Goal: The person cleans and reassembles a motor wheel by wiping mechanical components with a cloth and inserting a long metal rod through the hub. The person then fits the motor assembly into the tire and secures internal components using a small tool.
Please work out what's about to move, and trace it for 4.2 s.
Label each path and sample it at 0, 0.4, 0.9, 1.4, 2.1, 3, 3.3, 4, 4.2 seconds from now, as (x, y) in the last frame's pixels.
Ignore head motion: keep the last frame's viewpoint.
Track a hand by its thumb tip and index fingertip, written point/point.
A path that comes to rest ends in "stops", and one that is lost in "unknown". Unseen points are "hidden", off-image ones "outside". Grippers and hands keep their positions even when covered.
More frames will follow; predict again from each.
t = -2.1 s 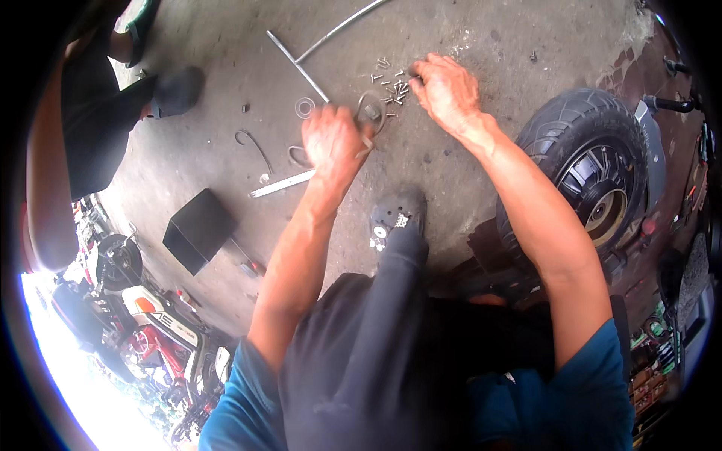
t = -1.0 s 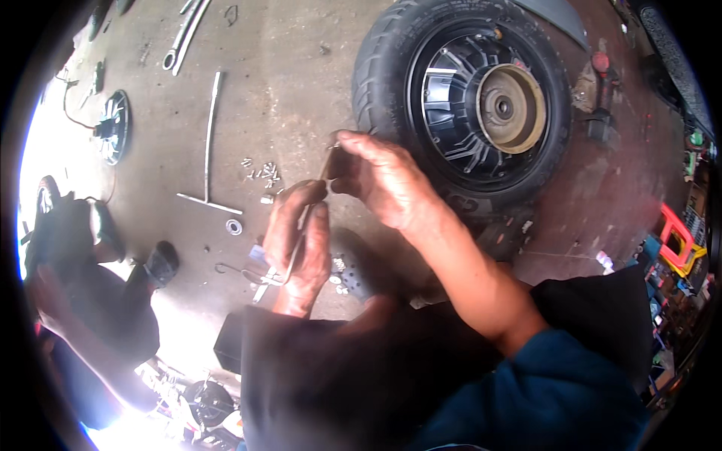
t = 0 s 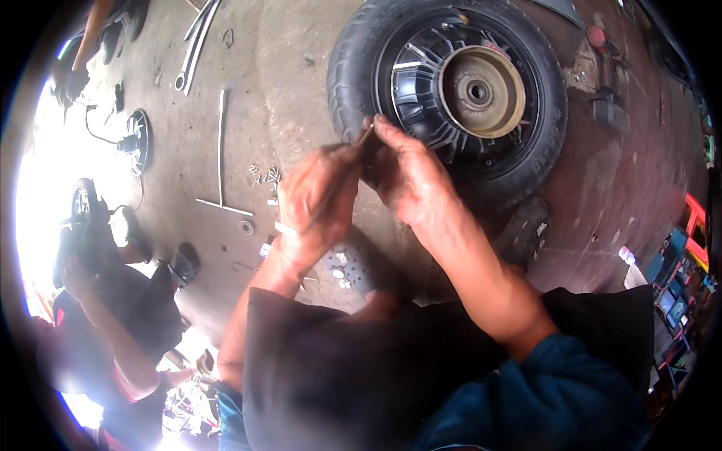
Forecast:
long L-shaped hex key: (340, 178) (326, 120) (332, 75) (340, 62) (320, 100) (395, 71) (422, 63) (444, 55) (456, 51)
left hand: (350, 166)/(359, 149) (365, 110)/(374, 99) (373, 101)/(386, 89) (361, 92)/(383, 85) (360, 106)/(376, 96) (382, 92)/(385, 90) (403, 100)/(402, 92) (416, 91)/(415, 83) (419, 91)/(417, 82)
right hand: (379, 120)/(368, 120) (386, 94)/(372, 89) (388, 96)/(374, 83) (391, 97)/(383, 87) (386, 97)/(379, 92) (441, 102)/(444, 87) (416, 73)/(404, 38) (459, 35)/(462, 45) (464, 38)/(461, 34)

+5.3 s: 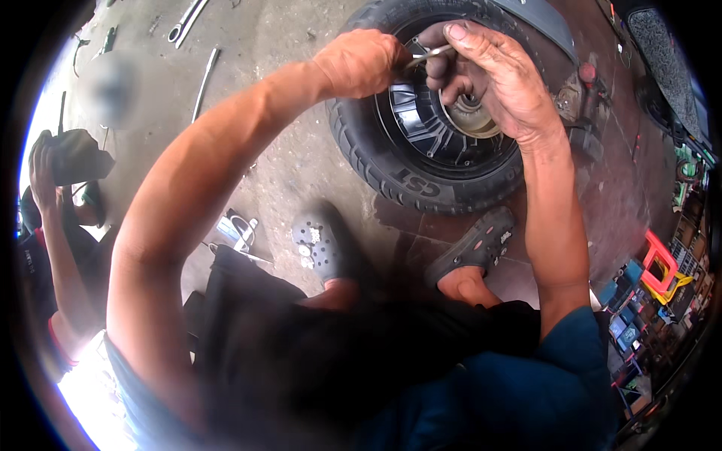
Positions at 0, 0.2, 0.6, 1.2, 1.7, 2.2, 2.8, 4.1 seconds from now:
long L-shaped hex key: (428, 54) (422, 48) (428, 49) (423, 57) hidden hidden hidden (449, 75)
left hand: (397, 76)/(402, 69) (410, 72)/(410, 73) (390, 67)/(387, 67) (428, 67)/(442, 58) (395, 67)/(410, 61) (404, 64)/(418, 66) (413, 72)/(419, 72) (415, 92)/(415, 78)
right hand: (456, 28)/(428, 43) (460, 25)/(436, 26) (431, 60)/(424, 42) (405, 30)/(421, 37) (441, 50)/(410, 38) (415, 8)/(427, 16) (437, 42)/(390, 38) (454, 49)/(420, 54)

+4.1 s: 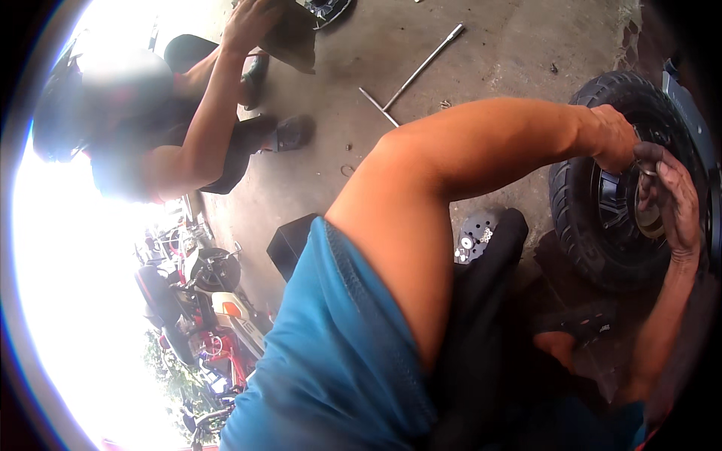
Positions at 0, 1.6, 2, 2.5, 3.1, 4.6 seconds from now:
long L-shaped hex key: (646, 171) (646, 139) (647, 135) (635, 155) (634, 148) hidden
left hand: (616, 168)/(617, 155) (611, 138)/(606, 135) (626, 155)/(633, 153) (487, 73)/(483, 65) (438, 122)/(432, 113) (516, 95)/(510, 87)
right hand: (663, 159)/(639, 145) (664, 130)/(647, 116) (670, 160)/(636, 120) (656, 137)/(636, 141) (652, 123)/(649, 150) (668, 148)/(666, 160)

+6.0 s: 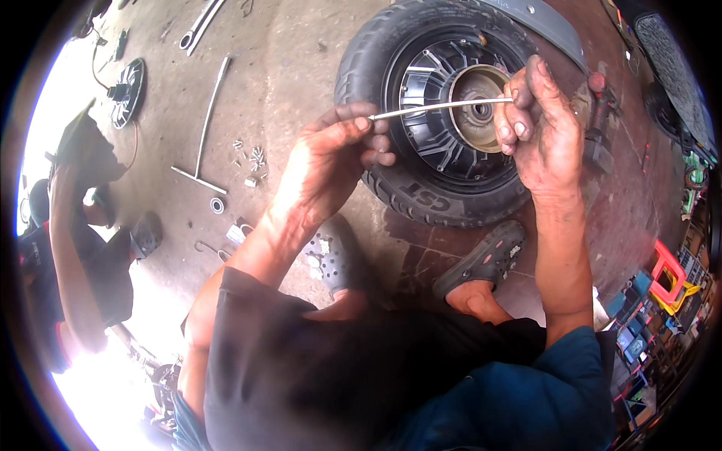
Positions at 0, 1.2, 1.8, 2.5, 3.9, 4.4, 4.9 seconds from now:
left hand: (360, 120)/(370, 109) (452, 36)/(473, 36) (428, 42)/(445, 37) (418, 42)/(429, 45) (418, 35)/(432, 30) (448, 46)/(458, 51) (449, 43)/(457, 48)
right hand: (549, 64)/(526, 96) outside/(456, 2) outside/(447, 5) outside/(455, 15) outside/(426, 7) (469, 3)/outside outside

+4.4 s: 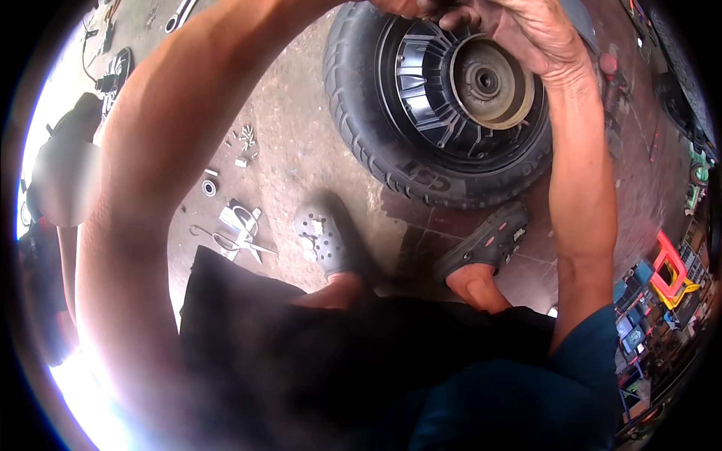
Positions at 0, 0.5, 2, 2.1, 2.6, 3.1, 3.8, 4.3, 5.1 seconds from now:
long L-shaped hex key: hidden hidden outside outside outside outside outside (450, 10) outside
small metal screw: hidden hidden hidden hidden hidden hidden hidden (223, 100) (242, 88)
left hand: (445, 13)/(456, 19) (445, 10)/(455, 15) (233, 144)/(229, 143) (236, 142)/(233, 142) (234, 140)/(232, 143) (226, 148)/(222, 149) (212, 104)/(216, 100) (231, 104)/(235, 102) (245, 86)/(246, 78)
right hand: outside outside outside outside outside outside (429, 2)/outside outside outside

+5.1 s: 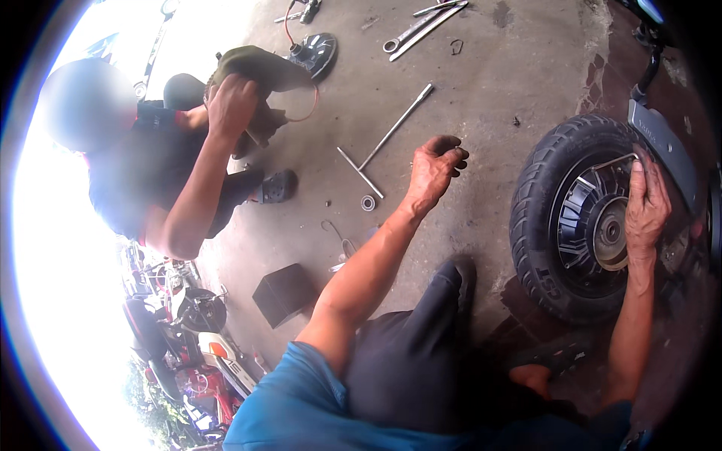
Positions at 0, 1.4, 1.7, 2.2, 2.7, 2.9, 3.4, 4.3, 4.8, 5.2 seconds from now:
long L-shaped hex key: (615, 161) (620, 170) (636, 169) (605, 217) (598, 221) (598, 223) (609, 240) (587, 237) (584, 248) (587, 247)
small metal screw: (458, 148) hidden hidden (537, 210) (542, 212) (541, 214) hidden hidden hidden hidden
left hand: (464, 149)/(462, 141) (492, 161)/(487, 154) (517, 173)/(514, 160) (536, 214)/(539, 205) (542, 218)/(545, 211) (542, 221)/(544, 213) (561, 227)/(570, 218) (558, 232)/(566, 224) (562, 238)/(563, 232) (531, 214)/(539, 202)
right hand: (643, 164)/(641, 147) (642, 137)/(634, 165) (674, 155)/(661, 168) (664, 194)/(652, 221) (658, 196)/(642, 223) (656, 197)/(641, 224) (648, 207)/(633, 244) (599, 234)/(585, 239) (606, 239)/(597, 244) (615, 226)/(603, 240)

